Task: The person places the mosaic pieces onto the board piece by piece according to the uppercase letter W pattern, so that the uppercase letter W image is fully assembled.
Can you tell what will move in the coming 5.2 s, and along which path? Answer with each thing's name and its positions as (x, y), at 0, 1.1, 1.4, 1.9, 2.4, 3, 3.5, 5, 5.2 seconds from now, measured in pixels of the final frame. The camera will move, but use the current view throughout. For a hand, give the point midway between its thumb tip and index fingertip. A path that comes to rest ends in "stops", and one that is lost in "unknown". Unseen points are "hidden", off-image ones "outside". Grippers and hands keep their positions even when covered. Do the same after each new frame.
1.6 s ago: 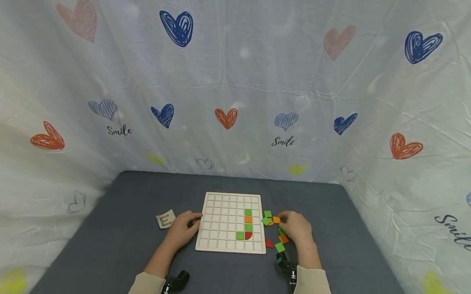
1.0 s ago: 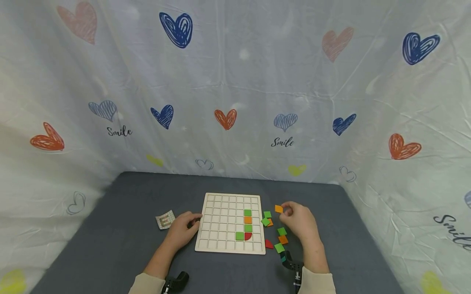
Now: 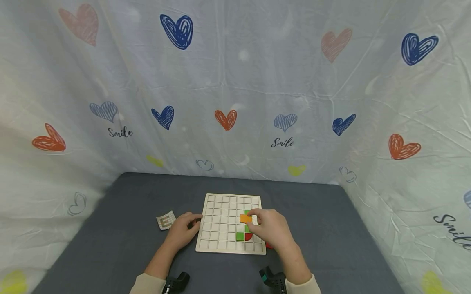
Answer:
orange square tile: (244, 218) (231, 238) stops
green square tile: (266, 222) (266, 222) (266, 222) (266, 222) (266, 222) (267, 221) (268, 222) (244, 216) (238, 220)
right hand: (246, 221) (233, 239) (232, 238) (239, 227) (261, 218) (267, 222) (268, 224) (245, 219) (240, 223)

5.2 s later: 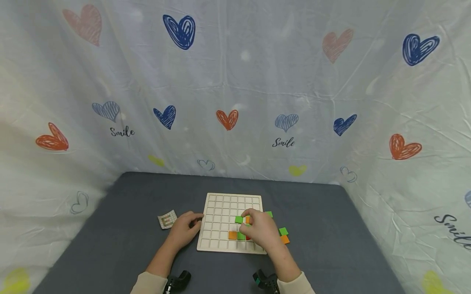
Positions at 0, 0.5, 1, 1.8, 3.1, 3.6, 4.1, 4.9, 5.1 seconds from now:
green square tile: (239, 220) (233, 230) stops
orange square tile: (270, 223) (270, 223) (270, 223) (270, 223) (270, 223) (272, 223) (265, 209) (234, 219) (234, 221)
right hand: (241, 222) (233, 233) (235, 232) (234, 230) (268, 221) (271, 224) (265, 212) (235, 222) (235, 223)

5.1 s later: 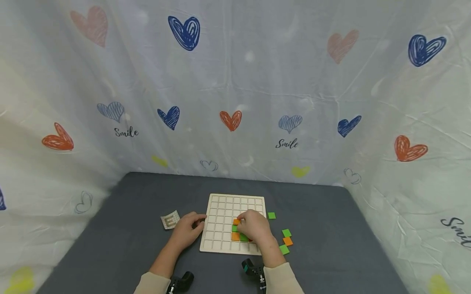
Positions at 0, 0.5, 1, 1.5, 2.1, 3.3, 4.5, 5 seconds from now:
green square tile: (272, 216) (272, 216) (272, 216) (272, 216) (271, 214) (231, 220) (226, 236) (226, 236)
right hand: (238, 224) (235, 221) (242, 214) (269, 215) (271, 216) (233, 222) (226, 236) (226, 233)

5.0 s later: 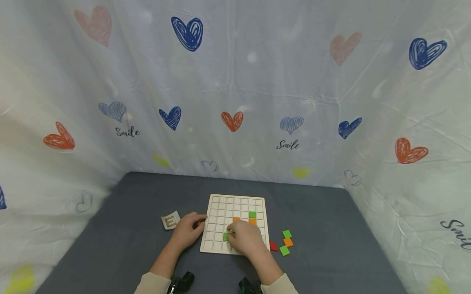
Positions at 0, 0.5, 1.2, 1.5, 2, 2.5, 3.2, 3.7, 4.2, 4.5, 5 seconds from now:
red quarter-circle tile: (274, 247) (274, 247) (274, 247) (274, 247) (273, 247) (271, 240) (269, 230) (247, 221) (231, 223) (222, 228) (218, 235)
right hand: (227, 233) (261, 235) (284, 249) (285, 252) (273, 248) (272, 244) (267, 228) (246, 220) (230, 222) (221, 227) (218, 234)

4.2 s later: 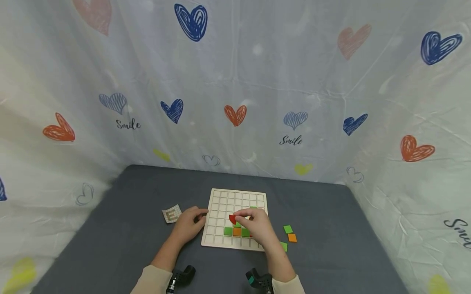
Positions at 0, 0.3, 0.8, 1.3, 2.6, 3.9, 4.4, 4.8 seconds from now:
red quarter-circle tile: (233, 219) (223, 223) (219, 230) stops
green square tile: (288, 229) (288, 229) (288, 229) (288, 229) hidden (288, 227) (284, 214) (264, 208)
right hand: (232, 217) (223, 222) (220, 229) (218, 233) (257, 209) (289, 233) (286, 219) (265, 210)

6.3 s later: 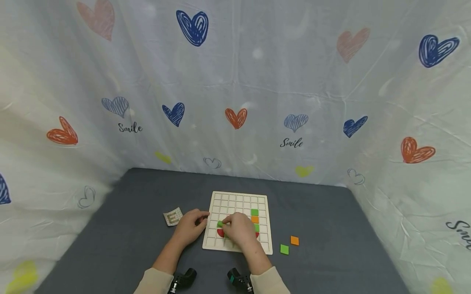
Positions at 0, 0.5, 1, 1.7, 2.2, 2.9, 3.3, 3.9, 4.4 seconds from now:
orange square tile: (294, 241) (294, 241) (294, 241) (294, 241) (293, 239) (290, 219) (271, 203) (231, 204) (223, 217)
right hand: (220, 225) (220, 226) (241, 216) (289, 229) (295, 241) (292, 223) (272, 206) (232, 205) (224, 218)

